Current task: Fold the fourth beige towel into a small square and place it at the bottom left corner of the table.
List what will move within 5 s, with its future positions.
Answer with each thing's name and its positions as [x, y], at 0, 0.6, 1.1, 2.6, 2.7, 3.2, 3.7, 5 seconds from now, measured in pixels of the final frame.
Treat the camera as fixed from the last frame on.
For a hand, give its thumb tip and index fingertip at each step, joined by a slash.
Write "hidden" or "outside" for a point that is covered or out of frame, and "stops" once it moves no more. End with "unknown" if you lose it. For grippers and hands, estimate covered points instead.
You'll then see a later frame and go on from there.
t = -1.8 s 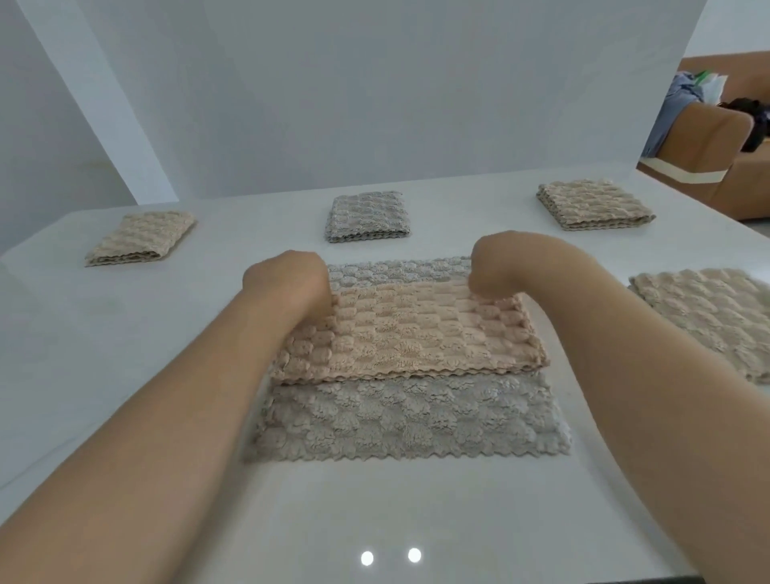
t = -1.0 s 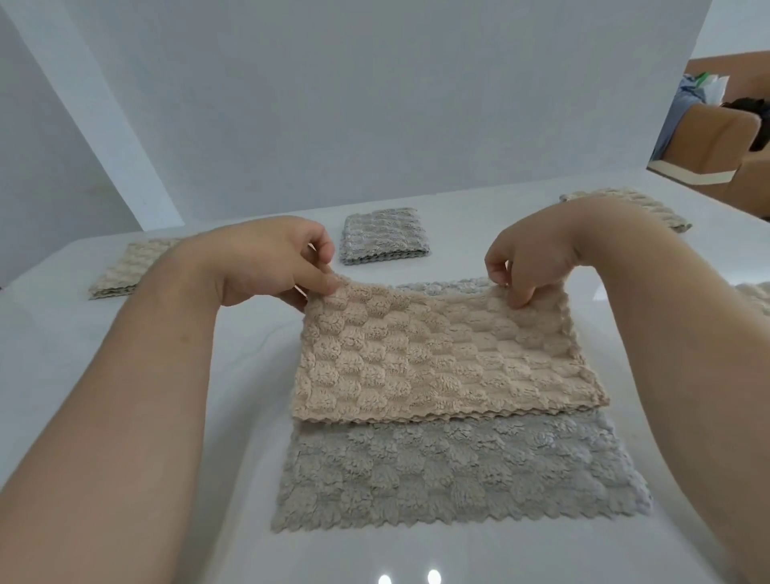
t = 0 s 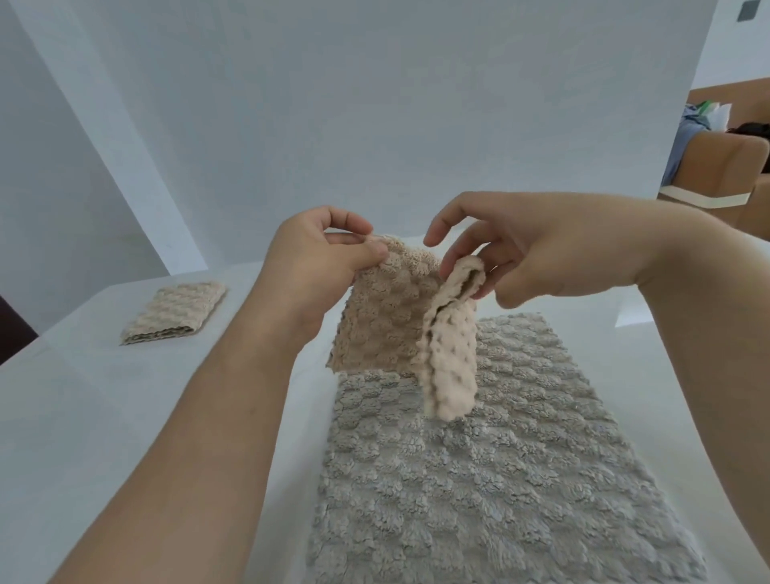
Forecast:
beige textured towel: [411, 325] [433, 325] [441, 315] [467, 266] [470, 264] [447, 310] [413, 260] [338, 246]
left hand: [383, 250]/[368, 232] [407, 240]/[393, 220] [409, 236]/[393, 214] [428, 276]/[405, 267] [428, 269]/[403, 254] [441, 247]/[419, 266] [385, 191]/[380, 217] [295, 202]/[320, 220]
right hand: [496, 300]/[433, 252] [433, 255]/[431, 241] [441, 244]/[430, 234] [483, 202]/[482, 195] [489, 196]/[487, 191] [435, 223]/[435, 216] [452, 220]/[452, 235] [380, 277]/[394, 211]

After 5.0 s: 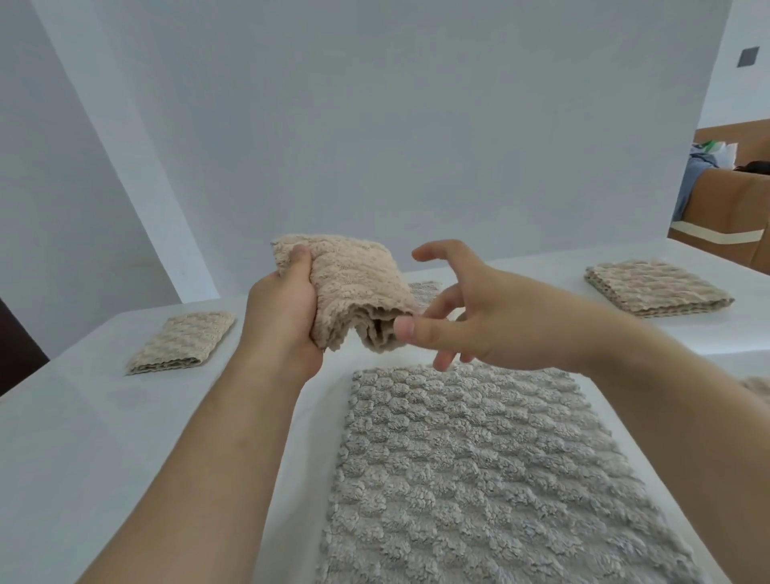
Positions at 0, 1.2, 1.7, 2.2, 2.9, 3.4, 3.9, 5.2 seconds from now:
beige textured towel: [349, 287] [368, 282] [369, 278] [422, 292] [427, 319] [420, 353] [167, 483] [9, 515]
left hand: [308, 241]/[332, 259] [308, 256]/[325, 264] [307, 243]/[322, 254] [374, 237]/[379, 268] [358, 253]/[366, 284] [358, 288]/[362, 315] [132, 452]/[134, 436] outside/[24, 430]
right hand: [392, 323]/[407, 252] [464, 298]/[441, 267] [456, 323]/[429, 280] [462, 229]/[453, 283] [470, 228]/[460, 274] [456, 274]/[454, 300] [219, 425]/[203, 424] outside/[62, 433]

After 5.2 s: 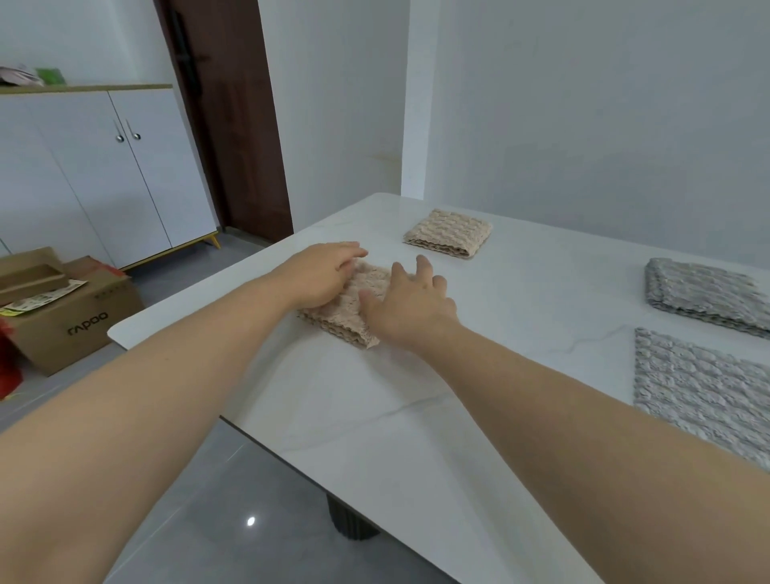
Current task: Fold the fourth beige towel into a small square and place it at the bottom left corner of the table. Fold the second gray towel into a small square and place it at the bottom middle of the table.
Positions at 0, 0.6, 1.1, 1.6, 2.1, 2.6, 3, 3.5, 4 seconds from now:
gray textured towel: [710, 391] [710, 391] [710, 391] [710, 391] outside outside outside outside outside
left hand: [351, 260]/[363, 251] [355, 276]/[361, 257] [602, 332]/[611, 311] [713, 342]/[690, 325] [702, 352]/[636, 331] [710, 385]/[671, 358] [707, 358]/[699, 372] [649, 363]/[679, 354] [726, 360]/[746, 347]
right hand: [363, 289]/[398, 264] [361, 305]/[406, 275] [674, 310]/[636, 310] outside outside outside outside outside outside

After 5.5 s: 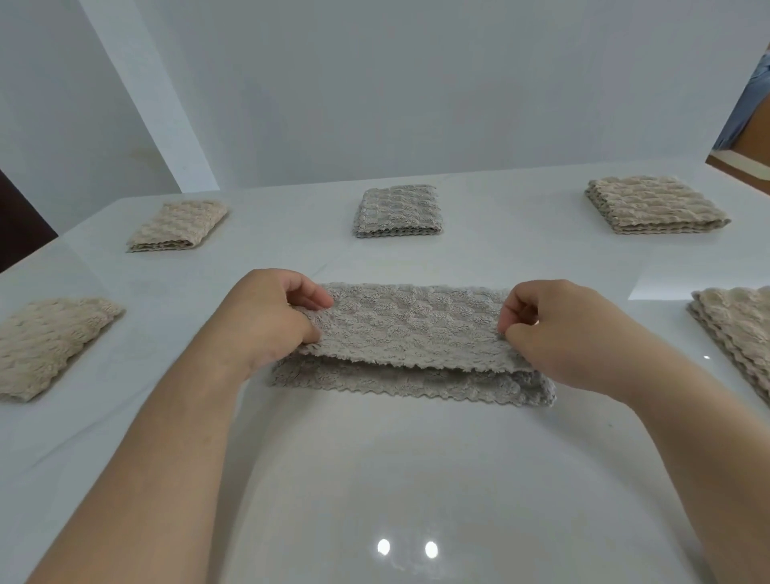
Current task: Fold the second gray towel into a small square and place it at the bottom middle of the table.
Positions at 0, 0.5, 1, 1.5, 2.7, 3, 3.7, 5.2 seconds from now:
gray textured towel: [411, 337] [411, 342] [409, 342] [412, 343] [419, 344] [426, 346] [438, 336] [371, 330]
left hand: [316, 335]/[330, 304] [312, 351]/[329, 318] [308, 357]/[331, 325] [310, 326]/[327, 302] [352, 300]/[318, 272] [441, 329]/[417, 273] [456, 362]/[417, 283] [357, 279]/[350, 299]
right hand: [519, 325]/[504, 335] [515, 347]/[499, 351] [514, 359]/[496, 357] [513, 325]/[509, 320] [493, 291]/[515, 281] [522, 304]/[535, 301] [503, 256]/[520, 277] [376, 373]/[348, 338]

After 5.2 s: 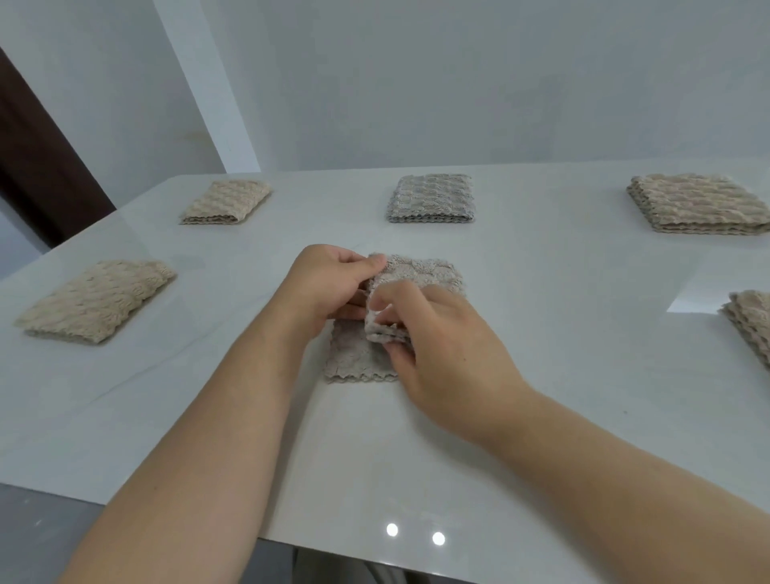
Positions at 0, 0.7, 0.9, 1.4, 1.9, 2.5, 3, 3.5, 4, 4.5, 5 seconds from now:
gray textured towel: [397, 307] [393, 306] [391, 308] [392, 308] [406, 309] [406, 306] [423, 327] [424, 330] [426, 328] [427, 327] [419, 326]
left hand: [388, 257]/[380, 276] [350, 281]/[345, 278] [350, 285]/[347, 278] [354, 286]/[360, 293] [373, 233]/[377, 217] [375, 226]/[369, 208] [382, 263]/[375, 256] [405, 268]/[408, 257] [415, 281]/[413, 271] [412, 287]/[413, 276] [411, 276]/[404, 251]
right hand: [399, 342]/[376, 307] [385, 362]/[357, 357] [382, 368]/[355, 362] [358, 365]/[344, 355] [449, 254]/[463, 262] [449, 249]/[440, 285] [464, 264]/[481, 259] [460, 300]/[453, 264] [452, 358]/[459, 288] [478, 364]/[483, 304] [473, 273]/[485, 243]

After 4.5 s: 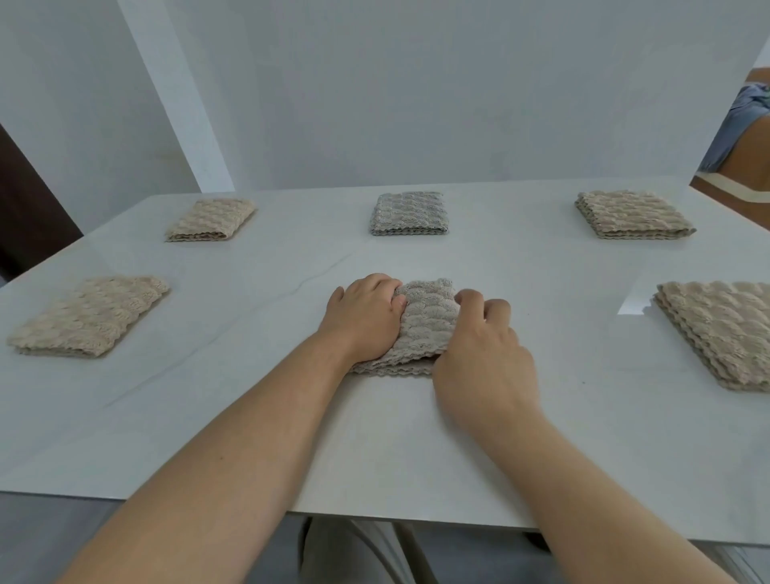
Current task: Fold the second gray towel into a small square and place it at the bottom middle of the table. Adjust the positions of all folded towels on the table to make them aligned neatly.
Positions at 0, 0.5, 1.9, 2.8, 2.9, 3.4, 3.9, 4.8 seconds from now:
beige textured towel: [724, 331] [724, 331] [724, 331] [763, 329] [760, 335] [752, 332] [766, 313] [767, 275]
left hand: [399, 292]/[398, 283] [398, 281]/[390, 261] [490, 279]/[491, 277] [760, 340]/[703, 274] [761, 353]/[703, 282] [754, 364]/[686, 287] outside/[700, 276] [740, 238]/[660, 230]
right hand: [462, 352]/[463, 301] [455, 274]/[462, 249] [530, 275]/[511, 273] outside/[767, 260] outside/[761, 274] outside/[753, 284] outside/[749, 280] [767, 238]/[724, 237]

